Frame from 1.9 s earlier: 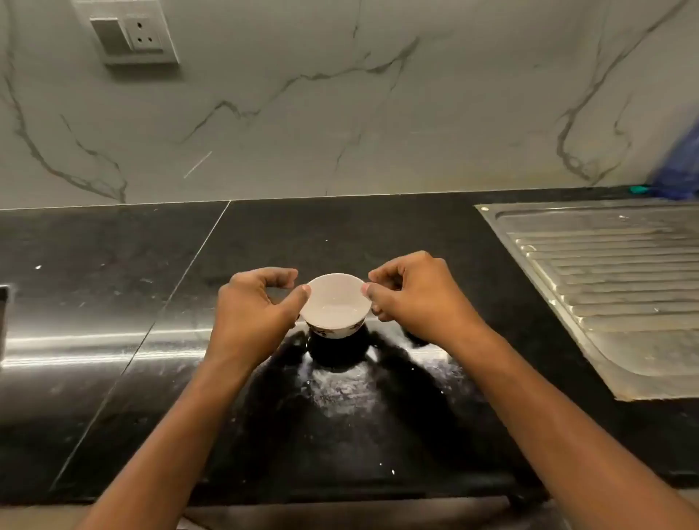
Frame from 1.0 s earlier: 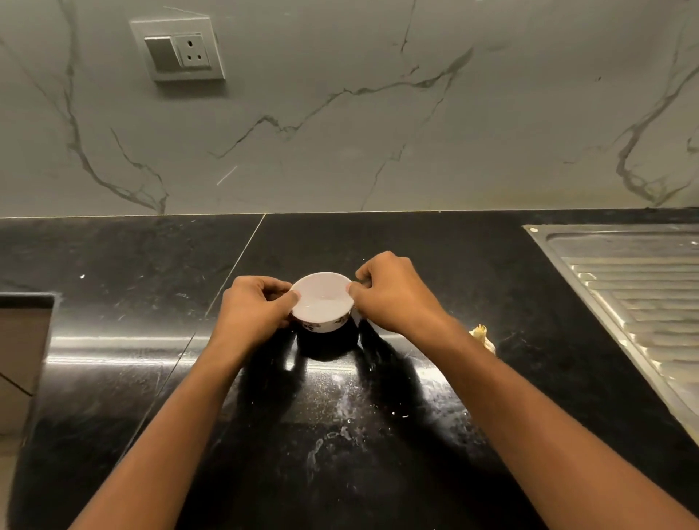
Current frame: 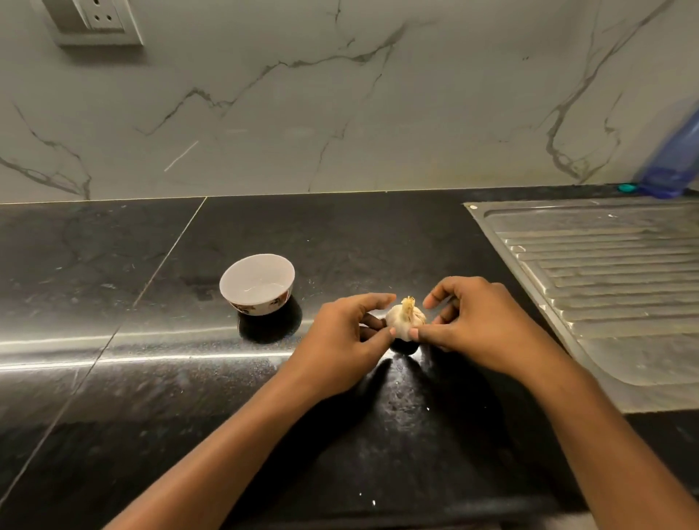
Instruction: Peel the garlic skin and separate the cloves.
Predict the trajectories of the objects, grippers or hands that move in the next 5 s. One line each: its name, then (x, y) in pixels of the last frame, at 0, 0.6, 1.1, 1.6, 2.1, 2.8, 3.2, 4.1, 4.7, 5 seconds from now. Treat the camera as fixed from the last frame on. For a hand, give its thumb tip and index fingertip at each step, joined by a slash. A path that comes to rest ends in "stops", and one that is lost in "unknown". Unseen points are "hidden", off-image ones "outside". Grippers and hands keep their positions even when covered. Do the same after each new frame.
garlic bulb: (405, 320) (359, 266) (354, 270) (352, 270) (349, 261) (348, 264) (355, 263) (362, 271) (366, 273) (362, 266)
garlic clove: hidden hidden hidden hidden (375, 272) (381, 312) stops
left hand: (391, 329)/(393, 298) (360, 273)/(367, 255) (366, 289)/(368, 266) (369, 288)/(368, 267) (356, 274)/(358, 256) (360, 275)/(355, 249) (361, 281)/(362, 259) (371, 286)/(374, 269) (376, 288)/(375, 267) (373, 281)/(370, 262)
right hand: (406, 336)/(426, 313) (376, 280)/(373, 269) (372, 275)/(370, 269) (375, 279)/(362, 263) (387, 276)/(386, 267) (383, 300)/(380, 292) (390, 295)/(389, 289) (382, 276)/(370, 267) (379, 267)/(377, 270) (378, 259)/(381, 265)

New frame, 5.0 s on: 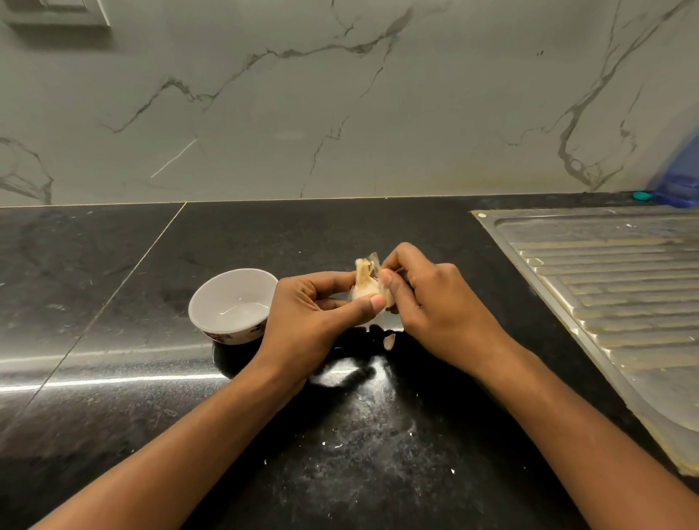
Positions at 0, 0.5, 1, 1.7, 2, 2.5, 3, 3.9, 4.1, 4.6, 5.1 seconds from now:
garlic bulb: (369, 286) (359, 276) (355, 286) (350, 293) (361, 288) (364, 288) (366, 287) (355, 281) (358, 281) (372, 288) (372, 288)
garlic clove: hidden (383, 266) (388, 281) (396, 288) (403, 315) (408, 320) stops
garlic clove: hidden hidden hidden hidden hidden hidden (398, 289) (412, 304) (405, 314) (387, 321) (387, 321)
left hand: (380, 303)/(374, 279) (371, 294)/(362, 261) (364, 297)/(363, 274) (369, 301)/(354, 269) (372, 293)/(359, 277) (379, 308)/(377, 278) (376, 305)/(374, 274) (360, 292)/(356, 267) (364, 295)/(357, 272) (374, 303)/(371, 276) (372, 301)/(376, 277)
right hand: (384, 275)/(387, 282) (385, 274)/(391, 269) (390, 290)/(389, 260) (408, 283)/(407, 271) (403, 308)/(404, 300) (388, 292)/(387, 284) (401, 278)/(390, 269) (409, 290)/(410, 287) (403, 297)/(403, 296) (392, 276)/(386, 281) (393, 285)/(383, 277)

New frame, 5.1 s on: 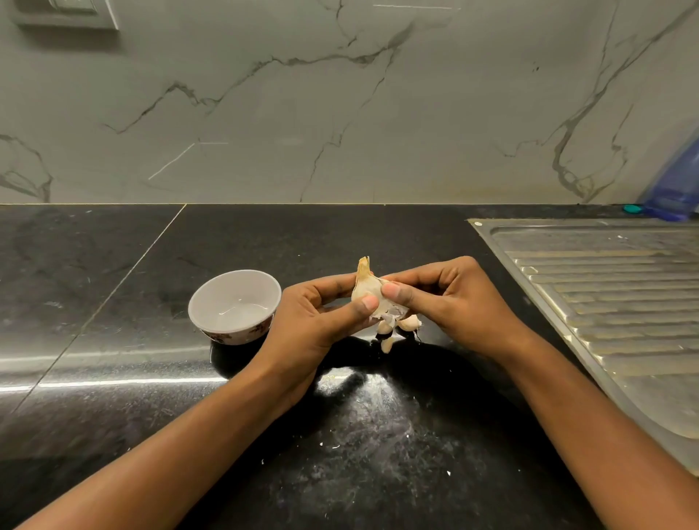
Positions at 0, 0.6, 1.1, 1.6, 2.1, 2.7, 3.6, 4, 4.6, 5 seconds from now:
garlic bulb: (371, 291) (365, 283) (361, 286) (364, 291) (372, 288) (375, 294) (365, 277) (341, 254) (349, 264) (363, 278)
garlic clove: hidden (397, 284) (406, 291) (394, 346) stops
papery garlic skin: hidden hidden hidden hidden hidden hidden (394, 299) (367, 367) (371, 409) (371, 409)
left hand: (371, 304)/(375, 280) (363, 296)/(366, 272) (352, 294)/(357, 271) (356, 298)/(362, 276) (367, 295)/(373, 279) (371, 300)/(377, 283) (359, 285)/(363, 261) (333, 256)/(336, 237) (340, 265)/(346, 248) (355, 280)/(362, 262)
right hand: (392, 288)/(382, 280) (400, 283)/(390, 275) (408, 276)/(403, 273) (398, 274)/(402, 292) (389, 291)/(383, 284) (396, 280)/(384, 280) (402, 299)/(394, 281) (375, 361)/(358, 344) (363, 368)/(348, 344) (389, 284)/(385, 269)

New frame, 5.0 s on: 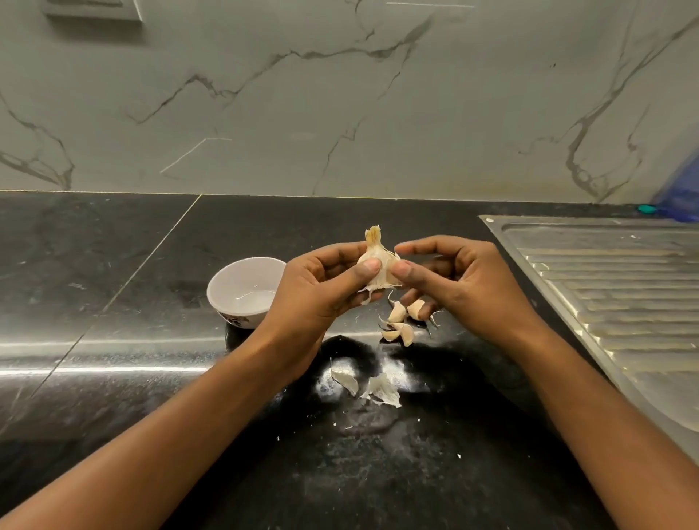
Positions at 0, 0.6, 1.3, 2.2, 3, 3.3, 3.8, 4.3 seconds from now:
garlic bulb: (378, 266) (375, 273) (375, 276) (374, 273) (376, 280) (384, 285) stops
garlic clove: hidden (408, 270) (407, 312) stops
left hand: (370, 266)/(377, 250) (370, 267)/(380, 258) (370, 273)/(380, 262) (365, 271)/(374, 257) (368, 277)/(370, 252) (384, 287)/(385, 265) (393, 313)/(390, 279) (393, 308)/(389, 277)
right hand: (403, 272)/(400, 258) (415, 265)/(401, 260) (414, 283)/(407, 278) (407, 290)/(401, 275) (412, 282)/(407, 279) (404, 283)/(393, 274) (404, 298)/(392, 285) (400, 296)/(389, 284)

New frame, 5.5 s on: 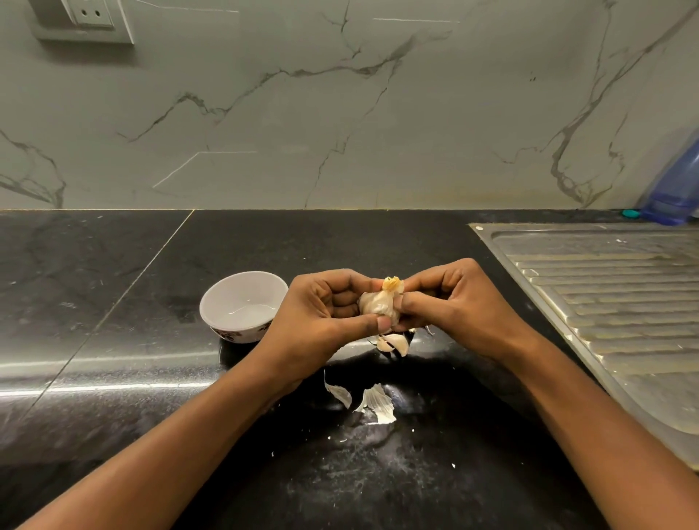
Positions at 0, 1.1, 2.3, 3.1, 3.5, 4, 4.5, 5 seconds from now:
garlic bulb: (381, 303) (355, 276) (344, 296) (337, 291) stops
garlic clove: hidden hidden hidden (392, 287) (394, 283) (402, 320) hidden hidden
garlic husk with stem: hidden (393, 284) (378, 280) (377, 286) (374, 284) (372, 283) (370, 281) (364, 280)
left hand: (386, 325)/(386, 292) (369, 289)/(362, 263) (385, 301)/(376, 301) (369, 307)/(372, 303) (370, 307)/(370, 300) (372, 306)/(369, 299) (378, 307)/(370, 305) (374, 295)/(371, 304)
right hand: (397, 302)/(385, 298) (388, 296)/(387, 277) (398, 296)/(388, 280) (406, 286)/(395, 258) (403, 288)/(395, 273) (401, 315)/(398, 307) (388, 320)/(383, 285) (392, 311)/(385, 288)

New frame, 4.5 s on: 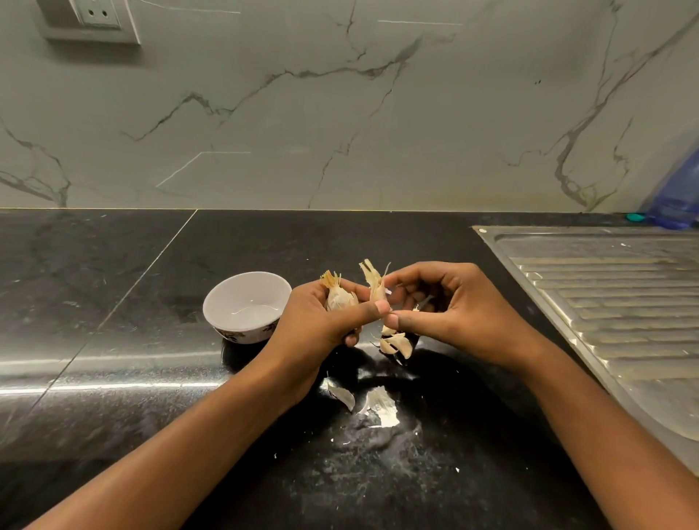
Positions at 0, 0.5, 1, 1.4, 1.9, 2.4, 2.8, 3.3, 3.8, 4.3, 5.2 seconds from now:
garlic bulb: (340, 296) (338, 297) (335, 296) (330, 295) (320, 289) (327, 293) (327, 291) (339, 300) (336, 304) (359, 316) (353, 305)
garlic clove: hidden (389, 302) (391, 302) (389, 303) (420, 270) (394, 368) (410, 330) (405, 333) stops
garlic husk with stem: (375, 283) (368, 282) (375, 284) (367, 289) (365, 287) (372, 293) (373, 293) (380, 301) (368, 395) stops
left hand: (382, 309)/(374, 306) (378, 296)/(375, 306) (373, 297)/(372, 306) (370, 296)/(368, 310) (359, 288)/(351, 302) (368, 291)/(361, 305) (369, 296)/(361, 305) (379, 308)/(376, 316) (337, 253)/(372, 294) (343, 250)/(393, 285) (345, 285)/(365, 280)
right hand: (392, 322)/(387, 287) (396, 313)/(389, 290) (397, 317)/(388, 295) (396, 316)/(387, 296) (425, 281)/(419, 265) (404, 362)/(388, 357) (417, 313)/(410, 315) (405, 312)/(395, 294) (390, 371)/(378, 364) (378, 323)/(373, 308) (410, 304)/(403, 292)

